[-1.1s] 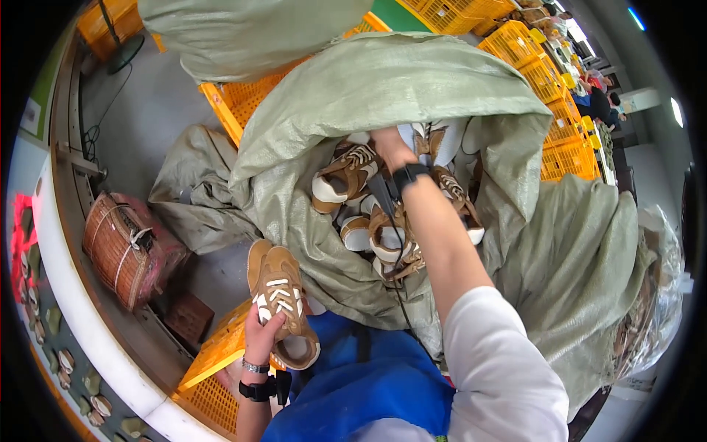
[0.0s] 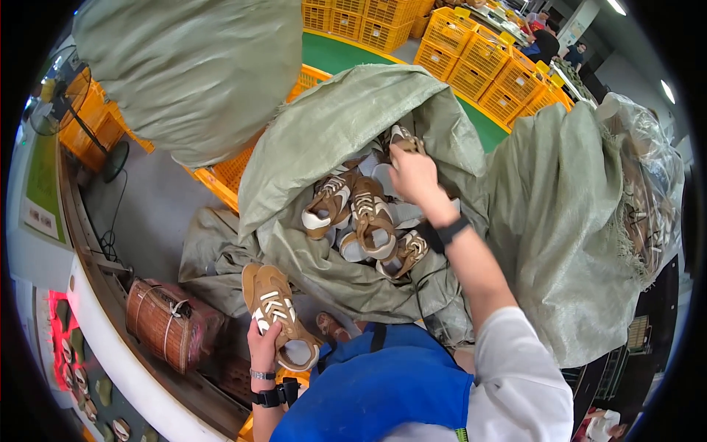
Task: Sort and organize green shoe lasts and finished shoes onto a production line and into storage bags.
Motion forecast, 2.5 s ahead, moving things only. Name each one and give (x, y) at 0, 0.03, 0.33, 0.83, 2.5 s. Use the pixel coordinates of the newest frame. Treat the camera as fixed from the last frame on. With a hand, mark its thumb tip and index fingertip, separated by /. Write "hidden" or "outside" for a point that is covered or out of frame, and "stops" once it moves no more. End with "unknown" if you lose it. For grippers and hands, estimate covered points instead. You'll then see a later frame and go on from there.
stacked tan sneaker uppers with white stripes: (277, 314) (277, 313) (283, 318) (303, 368) (366, 402)
left hand: (279, 324)/(271, 310) (279, 323)/(271, 310) (287, 329)/(278, 315) (310, 377)/(294, 367) (377, 412)/(361, 405)
right hand: (392, 186)/(391, 165) (391, 177)/(387, 159) (307, 162)/(299, 146) (317, 182)/(313, 175) (348, 239)/(344, 229)

